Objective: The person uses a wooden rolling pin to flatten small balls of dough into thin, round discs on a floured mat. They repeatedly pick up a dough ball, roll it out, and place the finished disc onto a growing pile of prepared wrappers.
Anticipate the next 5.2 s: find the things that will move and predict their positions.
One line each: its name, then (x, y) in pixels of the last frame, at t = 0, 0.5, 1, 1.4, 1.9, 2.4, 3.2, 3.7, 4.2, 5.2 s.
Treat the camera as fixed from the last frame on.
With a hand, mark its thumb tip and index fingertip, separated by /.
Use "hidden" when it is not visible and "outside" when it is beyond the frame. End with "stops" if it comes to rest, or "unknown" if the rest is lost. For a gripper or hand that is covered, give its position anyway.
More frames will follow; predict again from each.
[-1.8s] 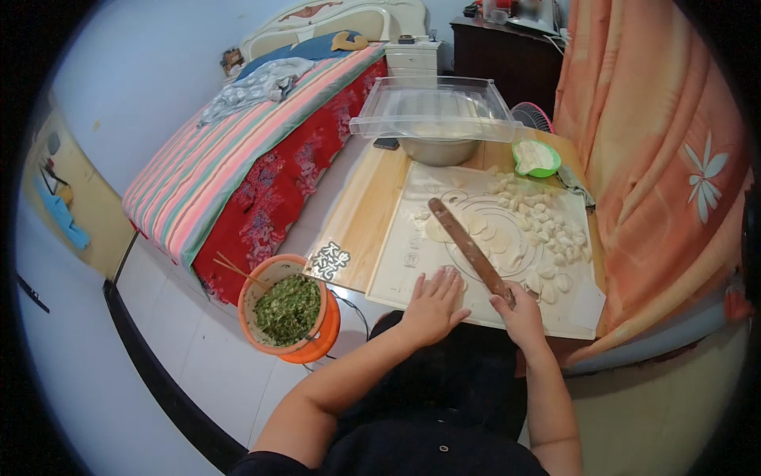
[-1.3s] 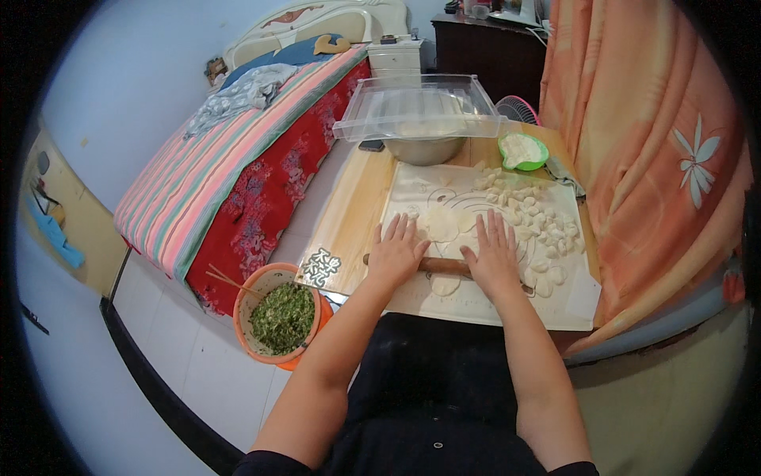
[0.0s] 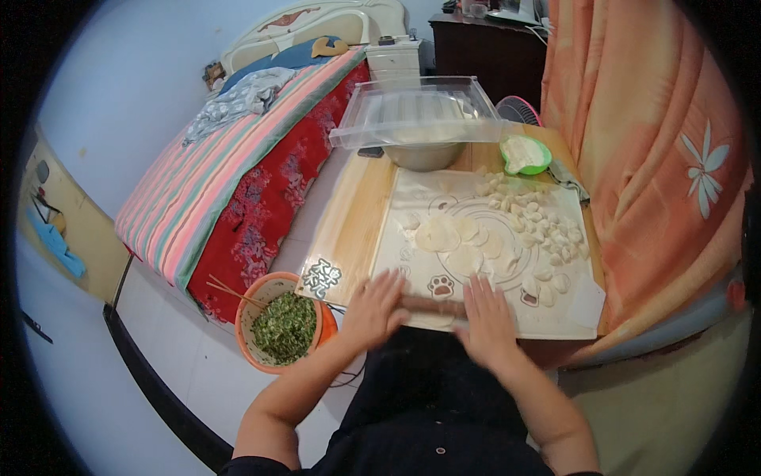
wooden rolling pin: (435, 307) (437, 293) (448, 279) (469, 241) (514, 237) (521, 244) (480, 260) (483, 259) (451, 291) (521, 243)
dough wrapper: (438, 312) (438, 312) (440, 313) (444, 262) (489, 246) (497, 269) (444, 284) (440, 288) hidden hidden
left hand: (408, 310)/(399, 277) (415, 327)/(420, 294) (439, 317)/(441, 301) (449, 274)/(441, 245) (484, 258)/(487, 236) (488, 273)/(488, 260) (442, 276)/(449, 269) (436, 304)/(436, 276) (428, 294)/(424, 260) (448, 301)/(449, 269)
right hand: (451, 323)/(468, 283) (466, 304)/(473, 282) (476, 297)/(484, 283) (494, 276)/(488, 287) (536, 278)/(521, 294) (540, 287)/(524, 300) (505, 302)/(498, 317) (507, 304)/(499, 314) (475, 311)/(485, 288) (533, 297)/(536, 288)

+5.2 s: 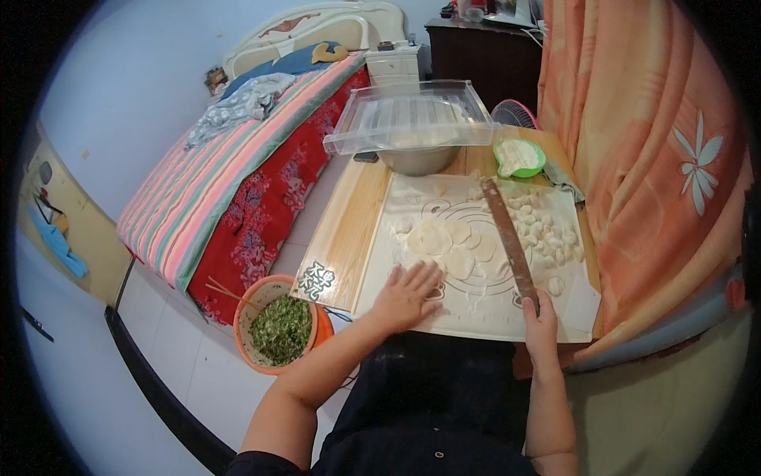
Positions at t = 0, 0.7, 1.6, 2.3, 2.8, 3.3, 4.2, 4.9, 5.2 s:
wooden rolling pin: (512, 246) (507, 256) (438, 311) (437, 313) (444, 327) (444, 310) (441, 313) (450, 323) (459, 320)
dough wrapper: (402, 226) (421, 248) (441, 299) (448, 292) (442, 301) (447, 297) (447, 297) (440, 247) (448, 259)
left hand: (439, 305)/(440, 273) (414, 264)/(420, 248) (408, 321)/(402, 284) (443, 295)/(448, 284) (419, 297)/(431, 290) (421, 298)/(416, 267) (417, 320)/(418, 283) (447, 259)/(447, 250) (474, 297)/(473, 278)
right hand: (525, 300)/(529, 291) (524, 314)/(529, 302) (461, 332)/(477, 290) (477, 324)/(469, 307) (481, 339)/(477, 318) (465, 320)/(483, 285) (473, 341)/(479, 310) (491, 340)/(487, 324) (498, 337)/(493, 320)

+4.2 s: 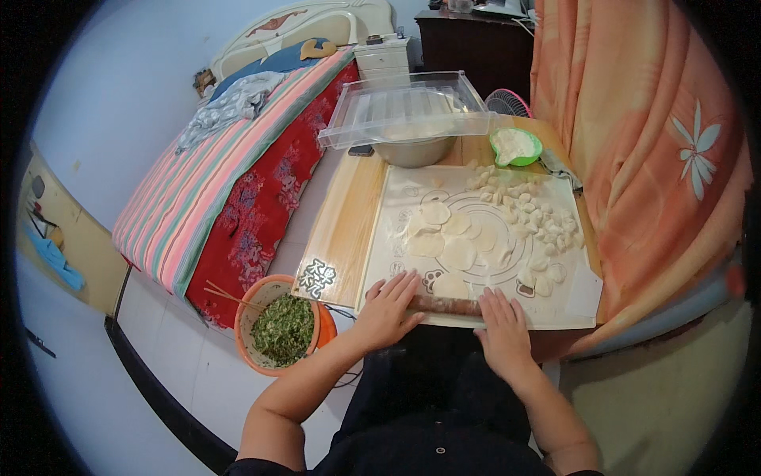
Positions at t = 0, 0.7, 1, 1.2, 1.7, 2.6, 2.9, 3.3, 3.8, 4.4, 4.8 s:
wooden rolling pin: (445, 305) (455, 314) (464, 310) (458, 312) (468, 323) (515, 288) (489, 273) (448, 294) (442, 306) (442, 307) (452, 332)
dough wrapper: (449, 289) (441, 238) (450, 249) (455, 256) (454, 223) stops
dough wrapper: hidden hidden hidden hidden hidden (438, 276) (441, 284) (445, 293) (449, 305) (452, 286) (478, 279)
left hand: (422, 313)/(420, 275) (448, 250)/(448, 241) (477, 287)/(475, 268) (451, 294)/(447, 276) (461, 237)/(458, 227) (431, 281)/(436, 265) (461, 318)/(466, 285) (429, 295)/(422, 259) (429, 320)/(415, 281) (445, 290)/(445, 272) (477, 286)/(476, 280)
right hand: (478, 331)/(483, 299) (497, 329)/(492, 313) (503, 326)/(497, 309) (494, 324)/(489, 308) (517, 336)/(514, 322) (545, 327)/(556, 307) (523, 317)/(534, 296) (485, 312)/(483, 286) (472, 314)/(488, 279) (482, 319)/(482, 300) (491, 343)/(494, 324)

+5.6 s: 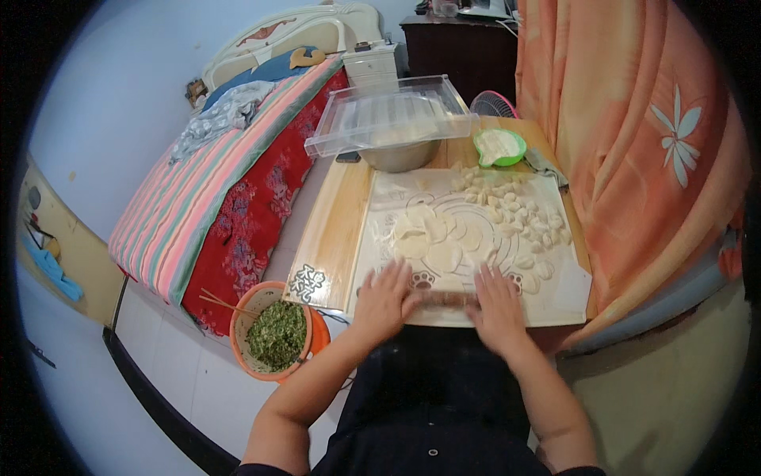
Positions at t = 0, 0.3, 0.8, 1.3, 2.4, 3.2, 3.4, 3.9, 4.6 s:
wooden rolling pin: (438, 297) (433, 305) (423, 290) (433, 300) (461, 338) (438, 288) (433, 291) (433, 301) (422, 290)
dough wrapper: (446, 292) (453, 289) (426, 302) (432, 289) (445, 237) stops
dough wrapper: hidden hidden hidden hidden (504, 261) (442, 294) (432, 299) stops
left hand: (416, 293)/(407, 264) (450, 298)/(453, 289) (392, 286)/(382, 260) (422, 292)/(425, 280) (496, 274)/(500, 262) (419, 298)/(407, 260) (411, 290)/(400, 256) (411, 300)/(400, 267) (397, 299)/(380, 263)
right hand: (467, 310)/(478, 272) (471, 322)/(474, 303) (451, 297)/(467, 260) (464, 306)/(468, 279) (499, 343)/(499, 327) (471, 310)/(479, 288) (456, 308)/(466, 281) (458, 309)/(475, 275) (448, 297)/(461, 262)

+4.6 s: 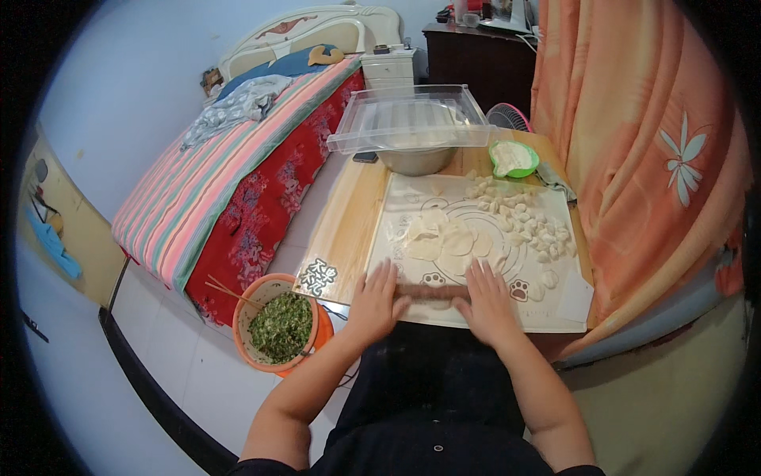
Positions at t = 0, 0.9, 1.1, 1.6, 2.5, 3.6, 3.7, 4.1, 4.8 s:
wooden rolling pin: (433, 292) (445, 308) (445, 307) (450, 317) (484, 309) (529, 272) (539, 267) (531, 273) (431, 291)
dough wrapper: (438, 301) (449, 304) (450, 303) (448, 301) (398, 220) stops
left hand: (408, 299)/(393, 263) (445, 314)/(454, 292) (445, 320)/(458, 296) (447, 300)/(445, 299) (387, 213)/(387, 213) (468, 323)/(472, 288) (504, 324)/(510, 290) (489, 328)/(495, 295) (405, 294)/(396, 263)
right hand: (457, 301)/(471, 267) (476, 324)/(478, 306) (479, 324)/(481, 306) (482, 328)/(481, 312) (528, 334)/(531, 313) (553, 325)/(564, 306) (558, 323)/(569, 305) (551, 326)/(561, 307) (457, 306)/(464, 275)

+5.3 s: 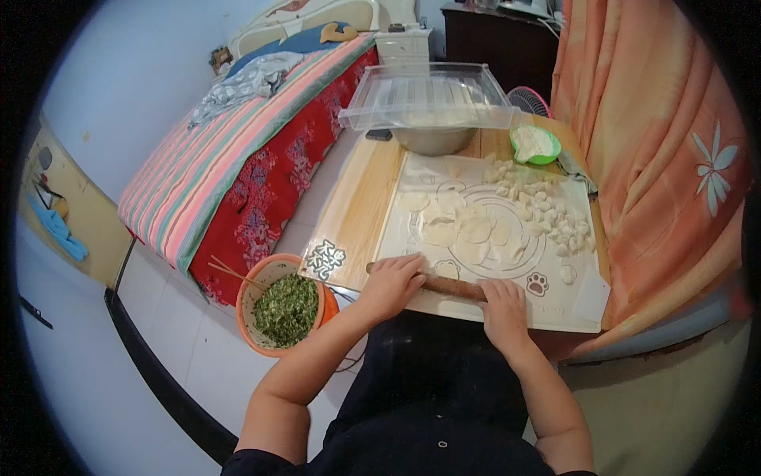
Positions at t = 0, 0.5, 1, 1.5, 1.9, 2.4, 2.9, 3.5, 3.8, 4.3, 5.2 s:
wooden rolling pin: (445, 286) (452, 304) (443, 315) (455, 323) (465, 324) (457, 307) (437, 304) (434, 265) (442, 281) (442, 293) (473, 293)
dough wrapper: (446, 271) (455, 270) (449, 282) (453, 288) (465, 265) (438, 284) (440, 289) (440, 289) (440, 289) (452, 288) (489, 282)
left hand: (421, 282)/(422, 258) (445, 277)/(448, 271) (431, 287)/(446, 276) (446, 292)/(461, 282) (455, 268)/(460, 257) (425, 265)/(423, 257) (413, 322)/(400, 282) (407, 260)/(390, 235) (418, 281)/(404, 247) (440, 302)/(452, 274) (484, 301)/(492, 292)
right hand: (484, 304)/(481, 282) (490, 320)/(486, 299) (482, 331)/(479, 311) (497, 341)/(498, 319) (504, 346)/(508, 324) (495, 328)/(497, 307) (473, 323)/(478, 281) (463, 262)/(474, 228) (471, 286)/(486, 252) (480, 310)/(482, 290) (511, 304)/(507, 283)

